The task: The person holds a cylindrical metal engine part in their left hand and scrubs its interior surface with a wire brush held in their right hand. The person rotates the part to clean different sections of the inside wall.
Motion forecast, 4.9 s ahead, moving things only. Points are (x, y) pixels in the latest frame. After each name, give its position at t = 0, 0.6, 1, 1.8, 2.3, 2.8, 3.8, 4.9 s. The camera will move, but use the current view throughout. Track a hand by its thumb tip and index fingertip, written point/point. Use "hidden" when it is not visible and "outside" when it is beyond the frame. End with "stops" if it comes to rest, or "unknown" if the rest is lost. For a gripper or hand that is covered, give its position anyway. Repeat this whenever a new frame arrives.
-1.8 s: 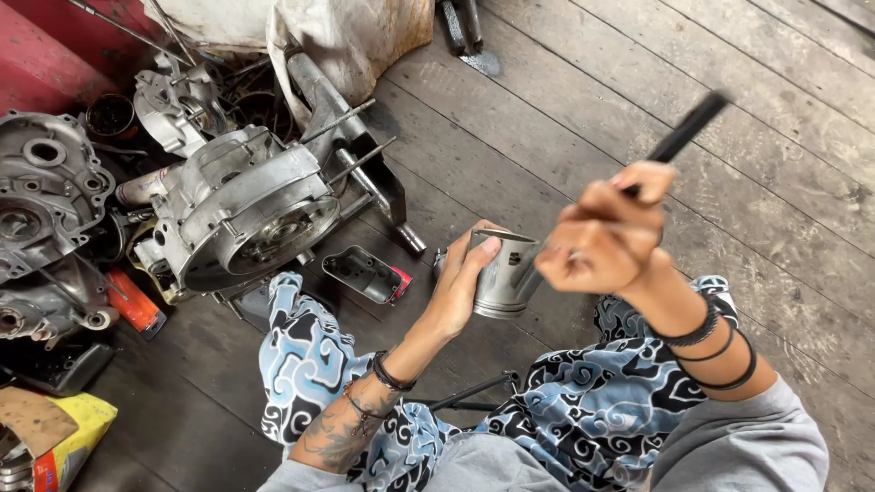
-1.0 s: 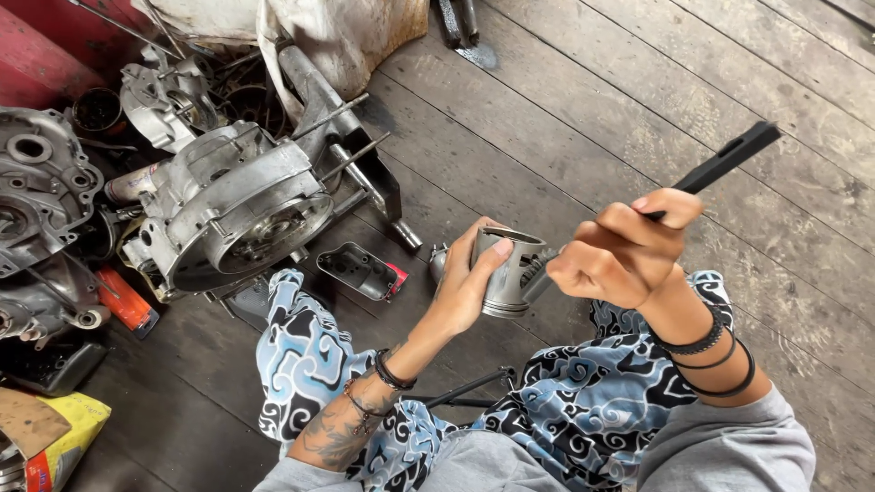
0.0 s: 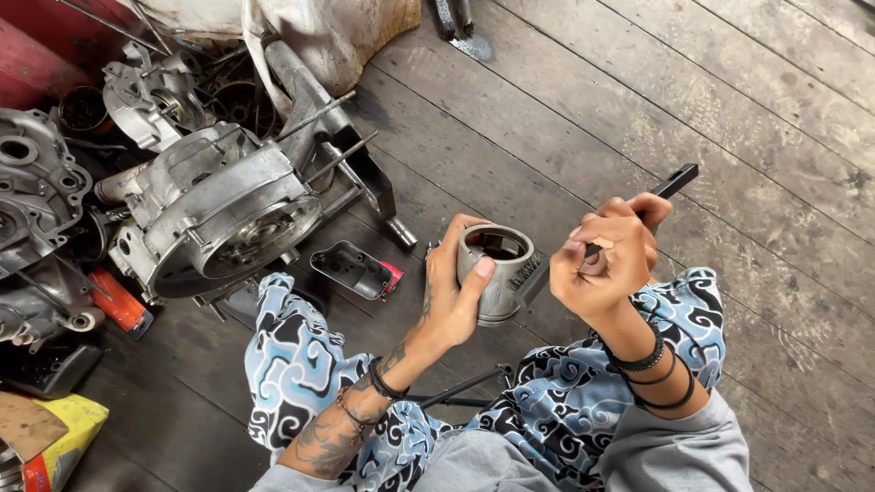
silver metal piston: (496, 273) (505, 274) (502, 272) (503, 271) (499, 270) (491, 264) (464, 261) (472, 278)
black-handled wire brush: (608, 235) (615, 245) (615, 251) (645, 242) (655, 234) (582, 246) (590, 259) (595, 249)
left hand: (488, 256)/(499, 232) (488, 245)/(513, 236) (490, 249)/(510, 232) (497, 244)/(500, 239) (486, 238)/(501, 239) (493, 276)/(488, 227) (448, 277)/(467, 211) (485, 334)/(461, 237)
right hand: (576, 239)/(578, 244) (575, 248)/(585, 249) (572, 257)/(580, 268) (604, 246)/(607, 252) (639, 232)/(639, 232) (555, 238)/(551, 242) (572, 253)/(564, 249) (536, 303)/(560, 266)

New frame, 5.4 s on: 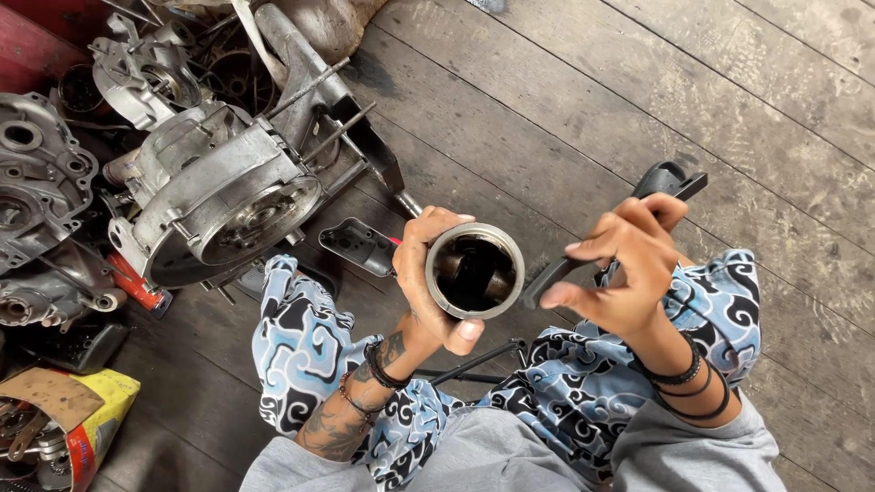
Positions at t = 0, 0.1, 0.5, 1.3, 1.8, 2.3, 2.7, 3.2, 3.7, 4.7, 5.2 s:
silver metal piston: (474, 271) (472, 270) (479, 268) (471, 261) (473, 255) (479, 258) (466, 262) (469, 272) (456, 267) (463, 276) (465, 266)
black-handled wire brush: (612, 239) (603, 253) (621, 247) (616, 259) (608, 248) (614, 244) (572, 255) (568, 271) (565, 281) (570, 286) (581, 276)
left hand: (482, 330)/(467, 227) (478, 328)/(464, 228) (484, 323)/(472, 225) (469, 307)/(462, 218) (466, 283)/(475, 202) (481, 294)/(474, 209) (480, 317)/(449, 222) (488, 333)/(458, 231) (469, 323)/(442, 225) (480, 334)/(454, 233) (478, 323)/(452, 223)
right hand: (540, 305)/(576, 258) (531, 318)/(567, 270) (540, 307)/(577, 262) (526, 317)/(568, 272) (535, 302)/(565, 256) (535, 300)/(573, 254) (531, 297)/(544, 263) (533, 276)/(550, 279) (527, 297)/(546, 282) (529, 303)/(556, 287) (533, 292)/(553, 273)

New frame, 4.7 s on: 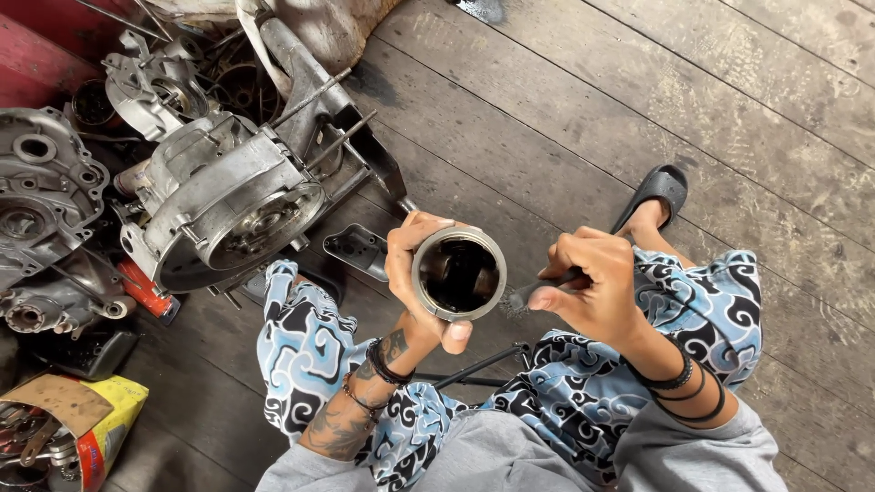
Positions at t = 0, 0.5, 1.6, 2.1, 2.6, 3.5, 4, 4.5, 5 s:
silver metal piston: (459, 273) (461, 264) (458, 258) (468, 257) (470, 268) (479, 275) (479, 274) (474, 269) (468, 270)
black-handled wire brush: (565, 283) (576, 273) (603, 230) (601, 253) (594, 260) (608, 254) (627, 242) (615, 254) (613, 252)
left hand: (476, 329)/(450, 232) (475, 320)/(449, 223) (438, 287)/(470, 211) (469, 301)/(462, 214) (476, 323)/(464, 225) (486, 333)/(473, 233) (488, 333)/(471, 231) (481, 326)/(466, 227) (470, 329)/(460, 229)
right hand: (525, 300)/(552, 285) (528, 289)/(549, 271) (569, 262)/(569, 228) (523, 300)/(558, 267) (525, 319)/(558, 276) (534, 316)/(568, 275) (546, 297)/(582, 260) (527, 307)/(565, 272) (559, 329)/(573, 276)

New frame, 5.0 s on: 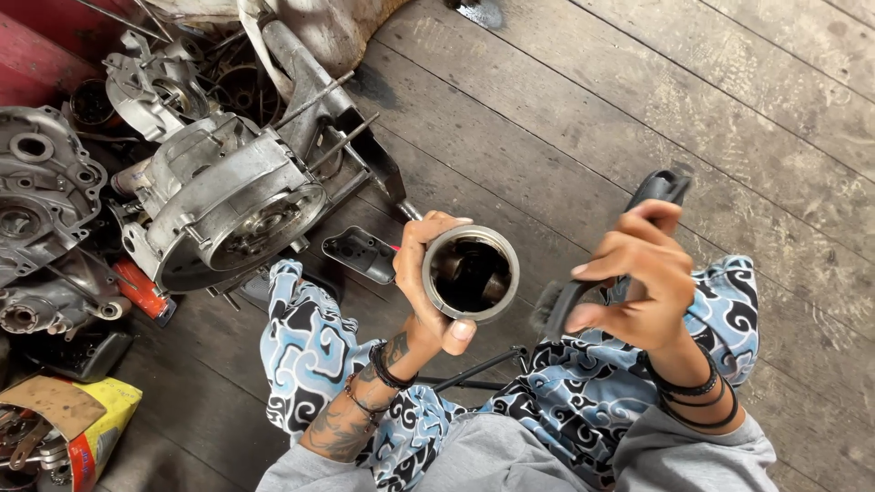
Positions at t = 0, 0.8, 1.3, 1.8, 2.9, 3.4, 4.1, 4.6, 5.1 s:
black-handled wire brush: (615, 256) (636, 255) (620, 260) (624, 261) (596, 264) (585, 276) (605, 252) (628, 246) (621, 249)
left hand: (474, 331)/(464, 232) (479, 314)/(463, 227) (477, 314)/(464, 227) (475, 315)/(461, 228) (485, 331)/(465, 234) (478, 334)/(461, 234) (483, 327)/(461, 229) (483, 307)/(456, 218) (481, 300)/(459, 214)
right hand: (562, 331)/(576, 279) (547, 302)/(585, 265) (538, 316)/(573, 274) (540, 308)/(578, 274) (537, 308)/(565, 273) (527, 324)/(549, 285) (538, 297)/(566, 264) (538, 278)/(572, 256) (533, 278)/(572, 255)

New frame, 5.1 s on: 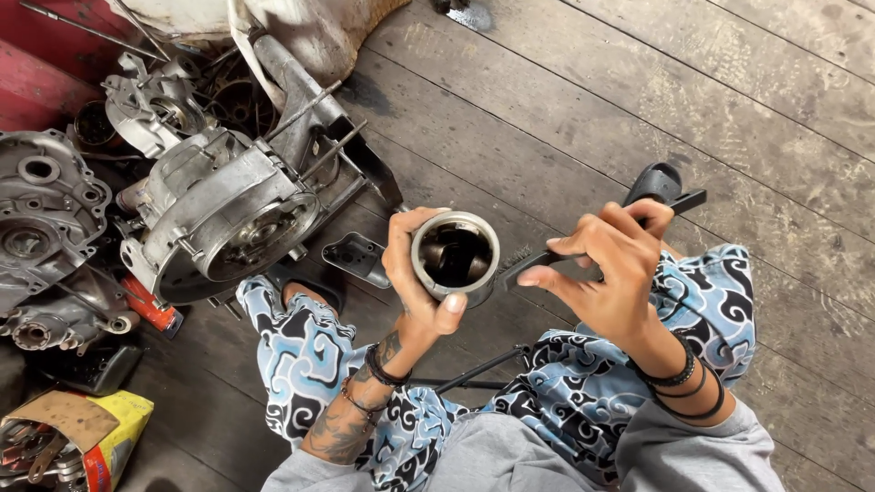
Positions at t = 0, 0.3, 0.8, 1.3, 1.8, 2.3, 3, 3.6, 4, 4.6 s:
silver metal piston: (455, 257) (459, 253) (457, 254) (454, 256) (453, 261) (459, 263) (457, 268) (456, 267) (445, 266) (437, 259)
black-handled wire brush: (602, 243) (616, 239) (612, 242) (532, 276) (575, 256) (596, 249) (573, 259) (572, 261) (575, 272) (565, 280)
left hand: (466, 299)/(443, 216) (466, 292)/(448, 213) (451, 280)/(451, 213) (456, 298)/(437, 216) (450, 306)/(444, 222) (466, 314)/(449, 225) (463, 322)/(448, 230) (464, 321)/(446, 229) (459, 320)/(431, 229) (451, 311)/(423, 225)
right hand: (516, 276)/(555, 252) (524, 269)/(566, 249) (524, 284)/(566, 251) (475, 325)/(505, 295) (518, 298)/(542, 259) (520, 293)/(553, 261) (516, 305)/(542, 272) (519, 297)/(546, 266) (523, 279)/(551, 271) (523, 271)/(547, 284)

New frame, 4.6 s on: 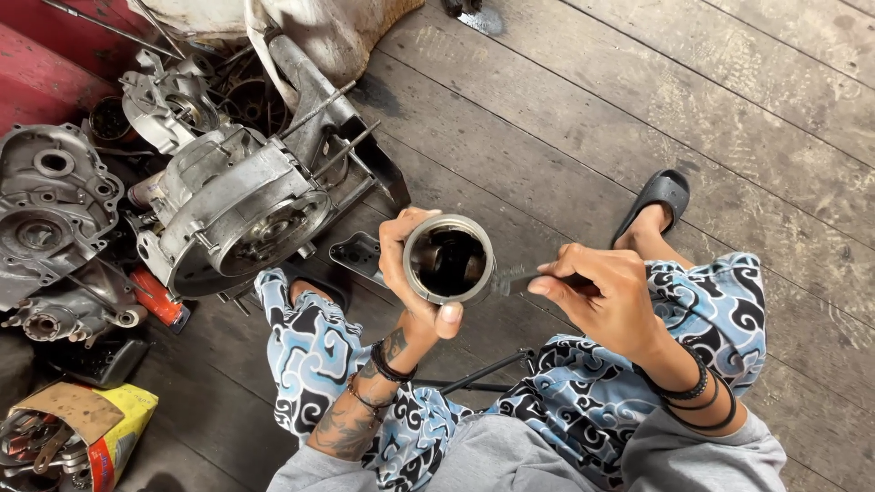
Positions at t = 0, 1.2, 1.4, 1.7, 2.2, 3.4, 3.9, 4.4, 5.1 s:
silver metal piston: (450, 258) (460, 261) (456, 251) (461, 247) (493, 255) (494, 274) (477, 268) (496, 274) (511, 274)
black-handled wire brush: (576, 282) (589, 269) (556, 295) (591, 232) (601, 229) (659, 211) (706, 255) (691, 369) (687, 380)
left hand: (463, 310)/(435, 225) (466, 307)/(449, 222) (422, 259)/(460, 197) (416, 227)/(479, 198) (476, 224)/(502, 212) (469, 268)/(513, 239) (514, 323)/(478, 224) (522, 335)/(500, 233) (539, 330)/(523, 237)
right hand: (534, 272)/(557, 285) (542, 269)/(571, 281) (510, 307)/(537, 309) (553, 242)/(553, 232) (544, 260)/(557, 237) (655, 209)/(648, 197) (723, 248)/(626, 262) (773, 448)/(715, 396) (686, 369)/(668, 363)

